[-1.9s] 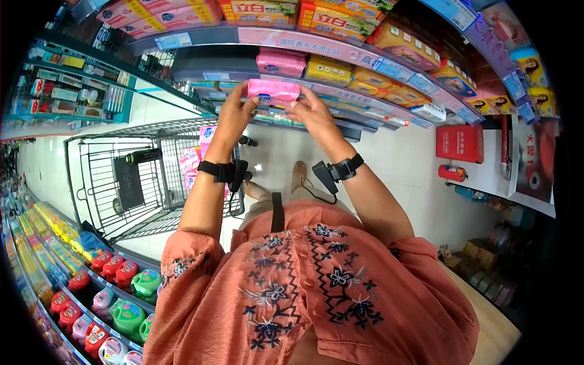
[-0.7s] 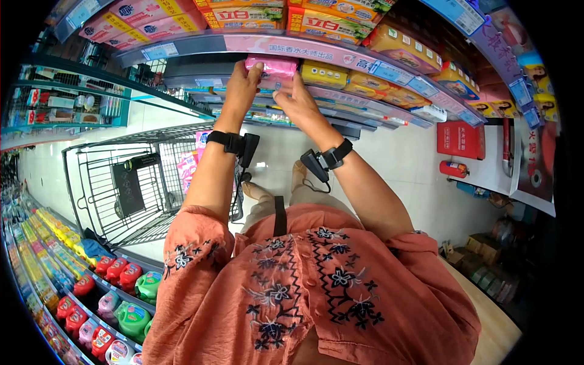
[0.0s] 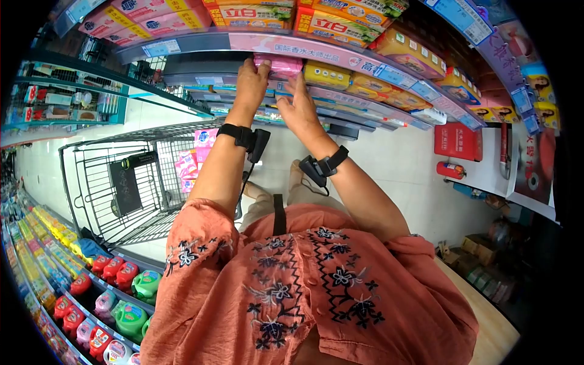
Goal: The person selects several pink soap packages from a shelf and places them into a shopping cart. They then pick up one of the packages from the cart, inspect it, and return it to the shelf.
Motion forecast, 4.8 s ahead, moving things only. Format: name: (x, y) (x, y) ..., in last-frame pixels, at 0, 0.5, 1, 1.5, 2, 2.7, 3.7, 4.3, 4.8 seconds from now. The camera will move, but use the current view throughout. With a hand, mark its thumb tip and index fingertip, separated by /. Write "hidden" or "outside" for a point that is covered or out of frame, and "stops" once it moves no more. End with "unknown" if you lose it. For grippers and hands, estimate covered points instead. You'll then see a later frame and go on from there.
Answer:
pink soap package: hidden hidden (222, 184) (222, 184) (221, 181) (216, 181) (250, 161) (252, 160) (248, 153)
left hand: (268, 61)/(260, 66) (232, 68)/(226, 67) (198, 175)/(196, 174) (223, 185)/(225, 175) (229, 184)/(230, 181) (202, 178)/(206, 180) (221, 151)/(218, 147) (209, 143)/(215, 143) (211, 143)/(216, 142)
right hand: (279, 98)/(301, 71) (286, 108)/(288, 92) (257, 149)/(256, 147) (247, 160)/(246, 160) (246, 164)/(247, 163) (228, 176)/(238, 166) (252, 161)/(254, 161) (254, 161)/(255, 161) (252, 154)/(251, 149)

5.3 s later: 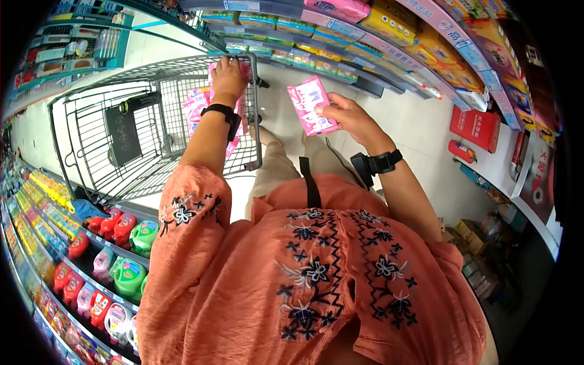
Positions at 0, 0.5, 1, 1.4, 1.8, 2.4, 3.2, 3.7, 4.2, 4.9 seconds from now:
pink soap package: (313, 107) (313, 109) (307, 104) (305, 102) (295, 101) (286, 103) (286, 92) (302, 72) (335, 58) (357, 62)
left hand: (246, 78)/(235, 61) (247, 84)/(228, 62) (240, 95)/(226, 74) (230, 100)/(215, 87) (228, 103)/(209, 94) (233, 88)/(219, 85) (259, 70)/(265, 69) (265, 52)/(283, 69) (297, 39)/(300, 76) (322, 55)/(327, 79)
right hand: (319, 108)/(314, 105) (320, 110)/(315, 106) (312, 104)/(308, 102) (311, 103)/(307, 100) (300, 102)/(297, 100) (290, 102)/(290, 102) (292, 82)/(282, 87) (340, 57)/(320, 68) (368, 46)/(342, 65) (385, 68)/(373, 69)

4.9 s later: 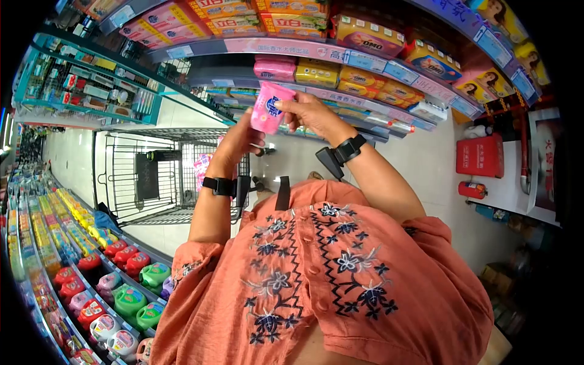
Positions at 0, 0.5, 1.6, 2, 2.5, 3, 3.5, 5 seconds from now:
pink soap package: (271, 107) (276, 116) (271, 78) (272, 71) (273, 70) stops
pink soap package: hidden hidden hidden hidden hidden hidden (218, 165) (203, 162)
left hand: (249, 108)/(263, 126) (257, 96)/(263, 104) (256, 72)/(261, 75) (258, 63)/(264, 68) (264, 62)/(265, 66) (251, 66)/(251, 68) (179, 153)/(183, 154) (197, 162)/(206, 165)
right hand: (278, 103)/(281, 108) (279, 106)/(285, 109) (289, 95)/(293, 86) (288, 92)/(293, 78) (284, 95)/(293, 76) (289, 103)/(294, 90) (267, 130)/(268, 130) (218, 162)/(222, 162)

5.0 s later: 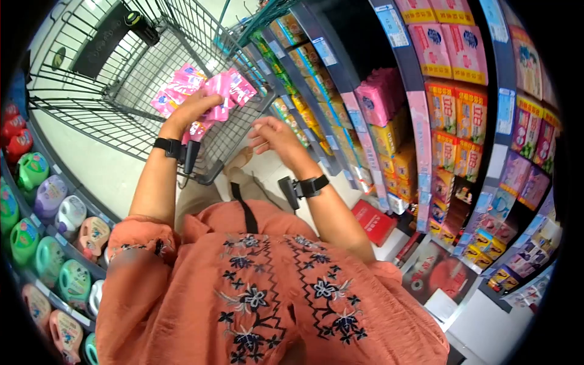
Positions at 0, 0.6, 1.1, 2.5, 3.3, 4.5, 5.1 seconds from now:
pink soap package: (217, 97) (291, 117) (327, 121) (358, 127) (387, 117) (376, 108) (376, 104)
left hand: (222, 98)/(219, 103) (293, 96)/(308, 116) (322, 112)/(319, 109) (372, 123)/(361, 109) (407, 104)/(396, 88) (376, 110)/(374, 90) (378, 107)/(373, 89)
right hand: (258, 127)/(253, 125) (329, 114)/(310, 108) (357, 127)/(343, 123) (384, 143)/(358, 137) (408, 136)/(391, 127) (377, 133)/(374, 125) (365, 128)/(381, 124)

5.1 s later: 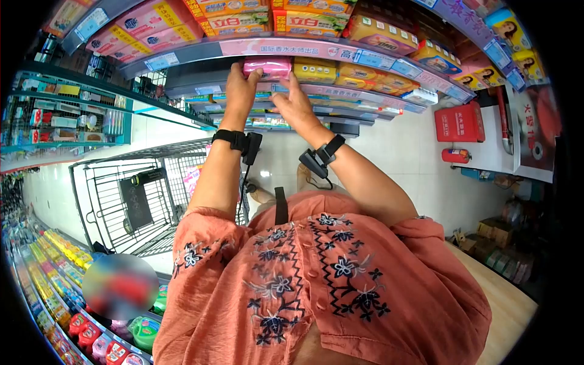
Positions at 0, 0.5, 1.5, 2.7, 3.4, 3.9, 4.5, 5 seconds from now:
pink soap package: hidden hidden hidden (194, 180) (193, 174) (219, 152) (215, 163) (228, 178)
left hand: (261, 72)/(247, 67) (260, 69)/(247, 66) (185, 117)/(183, 113) (217, 185)/(208, 185) (197, 178)/(185, 174) (218, 156)/(209, 156) (214, 170)/(208, 167) (225, 192)/(218, 179)
right hand: (276, 94)/(291, 71) (277, 97)/(290, 72) (277, 119)/(275, 117) (238, 170)/(242, 171) (238, 171)/(240, 173) (241, 171)/(244, 172) (239, 169)/(243, 172) (236, 157)/(234, 174)

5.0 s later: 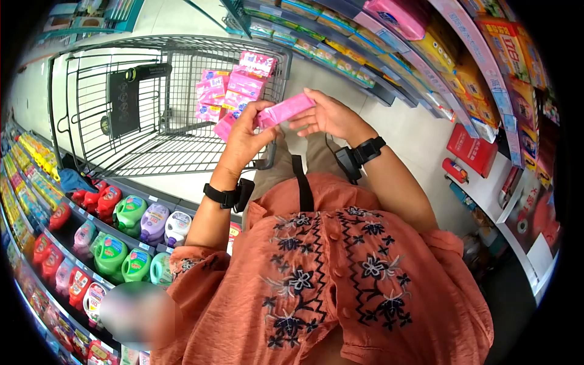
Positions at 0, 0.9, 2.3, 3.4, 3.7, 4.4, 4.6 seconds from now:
pink soap package: (286, 109) (331, 122) (307, 121) (343, 84) (360, 92) (393, 93) (398, 91)
left hand: (278, 128)/(273, 107) (259, 71)/(242, 67) (242, 103)/(240, 102) (314, 95)/(297, 63) (358, 112)/(332, 78) (387, 111)/(376, 86) (392, 98)/(381, 79)
right hand: (309, 88)/(290, 104) (347, 107)/(334, 101) (320, 102)/(308, 95) (371, 70)/(349, 55) (394, 79)/(371, 70) (431, 83)/(398, 83) (447, 92)/(411, 89)

